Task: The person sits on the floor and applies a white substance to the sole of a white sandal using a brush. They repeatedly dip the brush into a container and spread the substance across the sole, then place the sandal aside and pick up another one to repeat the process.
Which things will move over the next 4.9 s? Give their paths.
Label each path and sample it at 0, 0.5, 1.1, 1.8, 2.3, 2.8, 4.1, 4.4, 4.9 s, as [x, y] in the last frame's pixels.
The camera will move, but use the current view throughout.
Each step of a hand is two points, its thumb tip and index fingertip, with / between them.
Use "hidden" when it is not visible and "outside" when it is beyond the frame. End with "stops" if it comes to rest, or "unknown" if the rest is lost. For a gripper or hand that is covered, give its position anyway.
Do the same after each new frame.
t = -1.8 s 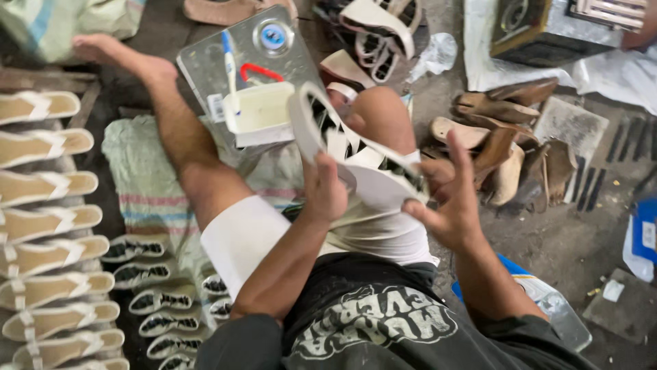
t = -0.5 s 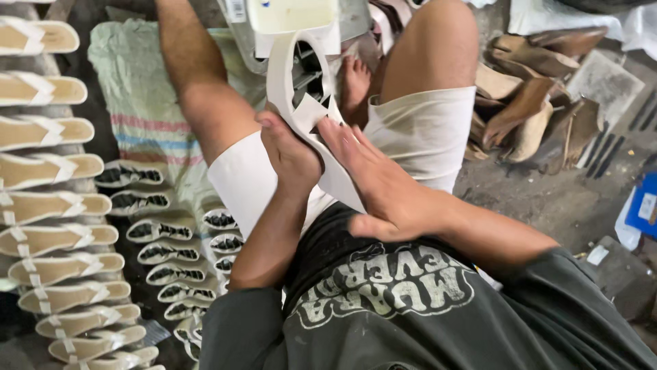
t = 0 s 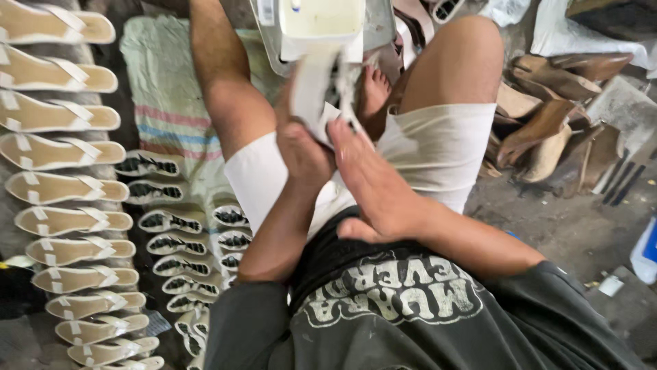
white wedge sandal sole: [323, 108] [307, 151] [282, 128] [322, 189] [342, 200] [348, 200] [341, 200] [332, 202] [333, 192]
left hand: [291, 133]/[298, 79] [243, 139]/[282, 108] [205, 136]/[234, 75] [266, 161]/[325, 146] [295, 182]/[311, 124] [307, 188]/[314, 133] [303, 184]/[312, 128] [291, 183]/[308, 126] [276, 167]/[306, 122]
right hand: [349, 229]/[352, 131] [355, 233]/[342, 142] [382, 176]/[368, 104] [362, 21]/[363, 22] [386, 155]/[336, 121] [378, 181]/[336, 139] [372, 203]/[334, 171] [379, 208]/[336, 176] [410, 169]/[358, 163]

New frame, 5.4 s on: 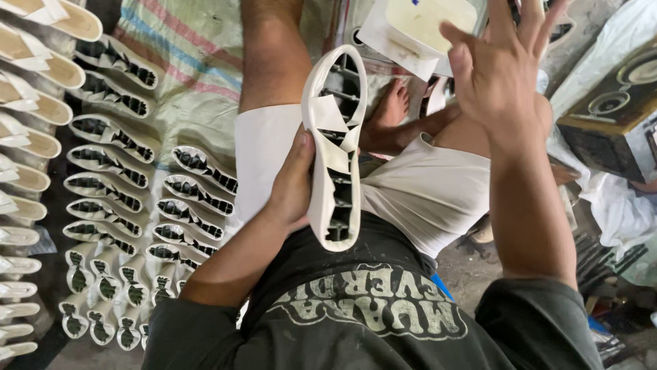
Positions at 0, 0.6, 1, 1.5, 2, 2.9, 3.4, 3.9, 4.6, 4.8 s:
white wedge sandal sole: [335, 147] [363, 154] [367, 160] [366, 152] [358, 139] [333, 108] [356, 116] [359, 124] [374, 138] [380, 136]
left hand: [304, 131]/[335, 116] [331, 162]/[345, 114] [340, 170]/[355, 122] [339, 167]/[347, 116] [330, 158]/[336, 111] [304, 126]/[319, 92] [332, 140]/[331, 97] [332, 139]/[337, 100] [348, 140]/[361, 111] [350, 142]/[366, 116]
right hand: [453, 50]/[447, 51] [408, 225]/[362, 179] [411, 225]/[368, 175] [417, 230]/[372, 182] [416, 262]/[371, 211] [461, 90]/[422, 97] [404, 246]/[360, 189] [397, 264]/[363, 203] [411, 277]/[365, 223] [410, 277]/[360, 224]

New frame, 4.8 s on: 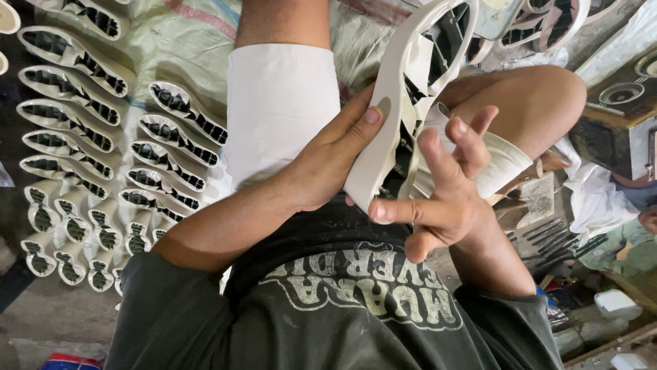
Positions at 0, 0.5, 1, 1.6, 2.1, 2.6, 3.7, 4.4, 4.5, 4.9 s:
white wedge sandal sole: [406, 108] [319, 54] [294, 83] [352, 137] [363, 155] [369, 175] [336, 104] [367, 140] [372, 147] [376, 140]
left hand: [374, 110]/[390, 82] [319, 107]/[305, 61] [235, 65]/[254, 12] [295, 138]/[345, 84] [306, 140]/[362, 110] [311, 142]/[412, 107] [298, 61]/[344, 69] [342, 102]/[350, 44] [351, 111]/[355, 50] [346, 111]/[343, 44]
right hand: [421, 270]/[372, 206] [517, 9]/[488, 2] [515, 70]/[483, 59] [411, 222]/[389, 111] [399, 217]/[373, 136] [418, 222]/[380, 136] outside [452, 173]/[402, 112] [451, 173]/[410, 102] [425, 206]/[380, 142]

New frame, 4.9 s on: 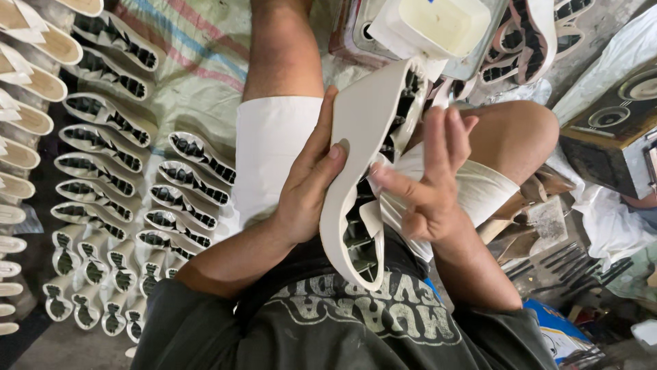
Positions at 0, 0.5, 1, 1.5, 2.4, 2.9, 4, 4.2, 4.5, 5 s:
white wedge sandal sole: [364, 170] [368, 166] [368, 158] [346, 134] [382, 133] [382, 132] [375, 125] [374, 127] [374, 123] [372, 129]
left hand: [336, 147]/[332, 93] [337, 146]/[328, 90] [337, 143]/[324, 90] [313, 112]/[345, 108] [331, 153]/[347, 96] [327, 149]/[346, 98] [324, 134]/[346, 94] [325, 133]/[347, 95] [324, 134]/[346, 96] [316, 129]/[352, 95]
right hand: [411, 225]/[369, 172] [399, 254]/[357, 197] [398, 253]/[360, 187] [484, 60]/[457, 55] [394, 233]/[361, 169] [388, 269]/[347, 207] [393, 274]/[348, 216] [394, 282]/[357, 226] [396, 283]/[374, 240] [444, 221]/[481, 193]

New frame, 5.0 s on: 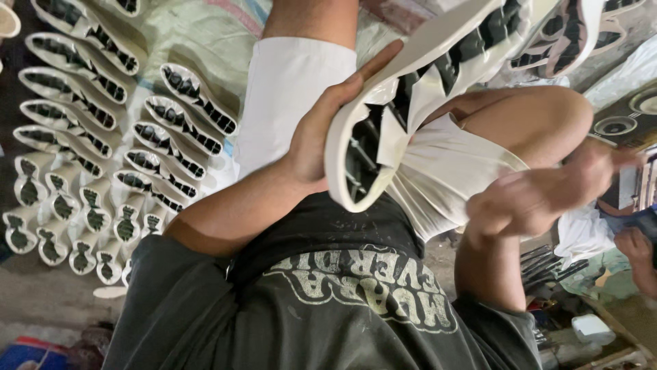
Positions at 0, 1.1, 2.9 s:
white wedge sandal sole: [416, 95] [410, 86] [177, 42]
left hand: [354, 81]/[399, 49] [367, 79]/[397, 37] [163, 61]/[170, 51]
right hand: [472, 209]/[532, 187] [525, 132]/[487, 62] unknown

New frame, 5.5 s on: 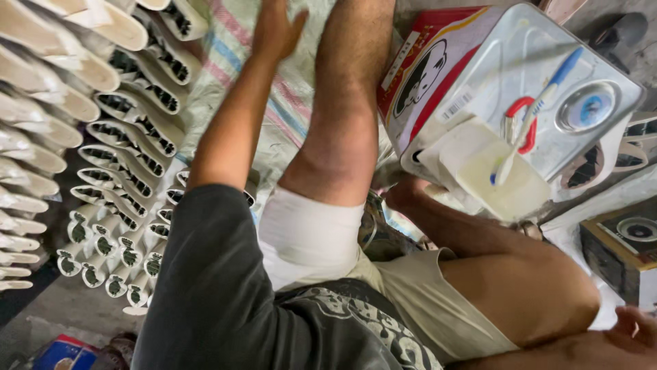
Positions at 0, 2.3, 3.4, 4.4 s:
white wedge sandal sole with tan tread: hidden [557, 228] outside outside
left hand: [310, 23]/outside [336, 324]/[286, 310] outside outside
right hand: [610, 297]/outside [561, 257]/[593, 284] outside outside

